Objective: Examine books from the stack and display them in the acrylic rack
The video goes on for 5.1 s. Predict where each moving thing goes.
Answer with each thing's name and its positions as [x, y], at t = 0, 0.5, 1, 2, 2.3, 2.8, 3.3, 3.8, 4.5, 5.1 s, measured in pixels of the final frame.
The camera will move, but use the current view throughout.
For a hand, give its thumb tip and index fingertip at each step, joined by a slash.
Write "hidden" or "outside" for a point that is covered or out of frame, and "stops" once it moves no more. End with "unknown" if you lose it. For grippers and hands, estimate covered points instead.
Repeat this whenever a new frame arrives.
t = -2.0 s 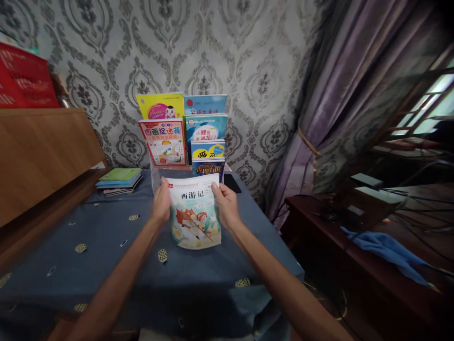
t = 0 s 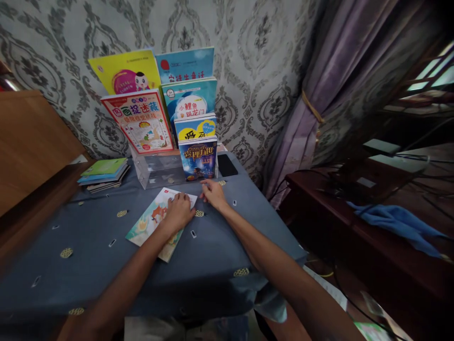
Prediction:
left hand: [192, 207]/[189, 200] [192, 203]/[190, 205] [191, 201]/[188, 206] [189, 199]/[187, 205] [190, 201]/[187, 206] [186, 216]/[188, 208] [184, 233]/[186, 214] [178, 250]/[182, 236] [175, 246]/[183, 238] [173, 246]/[183, 239]
right hand: [200, 186]/[196, 182] [201, 183]/[196, 179] [201, 182]/[195, 179] [201, 182]/[194, 179] [198, 184]/[192, 181] [195, 191]/[192, 193] [185, 193]/[181, 191] [184, 203]/[179, 199] [184, 229]/[175, 227] [182, 236]/[180, 244]

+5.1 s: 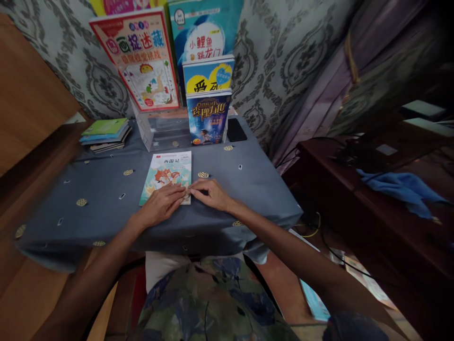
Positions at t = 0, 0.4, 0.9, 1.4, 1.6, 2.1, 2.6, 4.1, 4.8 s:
left hand: [181, 200]/[189, 195] [183, 204]/[188, 195] [167, 219]/[165, 195] [168, 214]/[168, 192] [181, 197]/[187, 184] [192, 164]/[196, 156] [171, 161]/[172, 154] [158, 156]/[158, 152] [163, 160]/[164, 154]
right hand: [190, 191]/[187, 198] [193, 210]/[184, 204] [193, 211]/[184, 204] [193, 211]/[184, 204] [194, 212]/[184, 205] [194, 215]/[185, 205] [188, 210]/[183, 206] [169, 192]/[175, 175] [171, 187]/[176, 172]

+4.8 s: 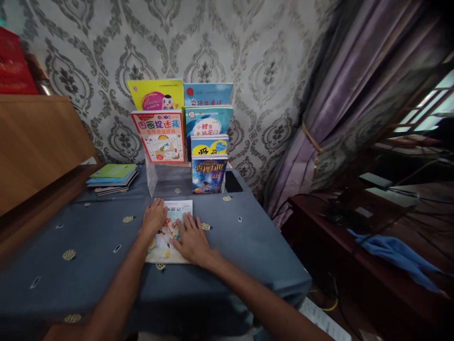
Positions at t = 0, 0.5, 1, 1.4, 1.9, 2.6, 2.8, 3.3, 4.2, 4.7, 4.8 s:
left hand: [164, 207]/[165, 201] [165, 208]/[163, 207] [163, 207]/[164, 203] [162, 206]/[165, 203] [163, 207]/[165, 202] [185, 207]/[192, 201] stops
right hand: [170, 239]/[176, 221] [179, 215]/[179, 204] [168, 218]/[163, 206] [175, 211]/[179, 200] [184, 201]/[182, 198] [188, 194]/[184, 193] [189, 202]/[185, 197] [191, 214]/[187, 206] [192, 225]/[187, 215] [195, 235]/[188, 223] unknown

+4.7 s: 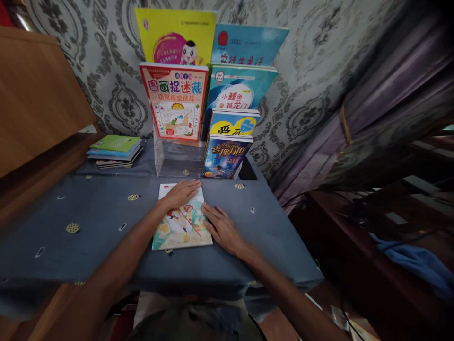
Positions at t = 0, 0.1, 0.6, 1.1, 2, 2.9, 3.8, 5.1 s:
left hand: [197, 191]/[202, 185] [197, 191]/[202, 185] [197, 191]/[202, 185] [197, 192]/[201, 185] [205, 248]/[214, 234] [167, 267]/[177, 247] [159, 234]/[164, 220] [173, 188]/[174, 188]

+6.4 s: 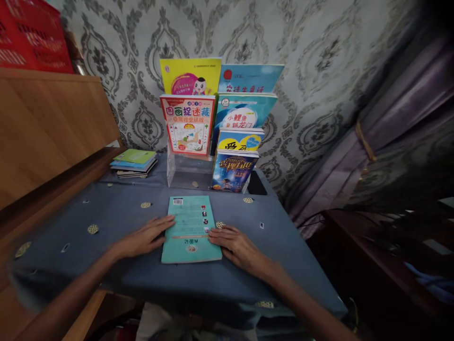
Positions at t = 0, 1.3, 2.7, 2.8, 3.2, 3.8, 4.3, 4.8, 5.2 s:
left hand: [163, 238]/[176, 223] [173, 207]/[177, 199] [206, 216]/[214, 209] [207, 220]/[216, 213] [209, 240]/[221, 233] [210, 263]/[226, 261] [185, 235]/[191, 225] [150, 270]/[165, 256] [176, 277]/[193, 263]
right hand: [218, 248]/[204, 242] [186, 211]/[184, 200] [208, 194]/[201, 194] [208, 195]/[201, 194] [207, 196]/[200, 196] [204, 203]/[198, 198] [202, 210]/[198, 200] stops

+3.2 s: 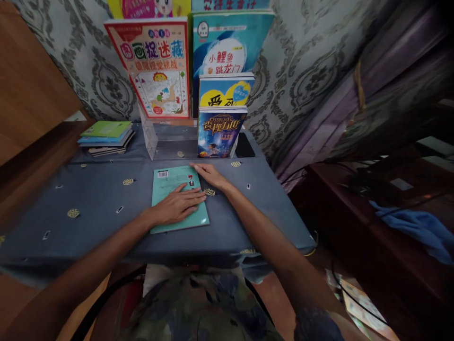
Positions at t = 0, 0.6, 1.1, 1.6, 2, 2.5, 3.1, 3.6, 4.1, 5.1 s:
white and teal Journey to the West book: [178, 197] [177, 195] [178, 197] [177, 197] [177, 197] [176, 197] [178, 197] [179, 198] [179, 199] [178, 218]
left hand: [197, 207]/[209, 199] [198, 227]/[214, 223] [172, 206]/[178, 195] [139, 242]/[153, 228] [166, 244]/[182, 230] [209, 240]/[215, 225] [158, 187]/[160, 174] [156, 186]/[161, 174] [157, 185]/[160, 174] [158, 201]/[164, 186]
right hand: [192, 165]/[186, 166] [190, 172]/[184, 168] [189, 180]/[185, 170] [189, 179]/[185, 170] [189, 179]/[185, 170] [189, 179]/[185, 169] [152, 193]/[152, 177] [152, 185]/[163, 170] [173, 180]/[183, 167] [183, 236]/[184, 209]

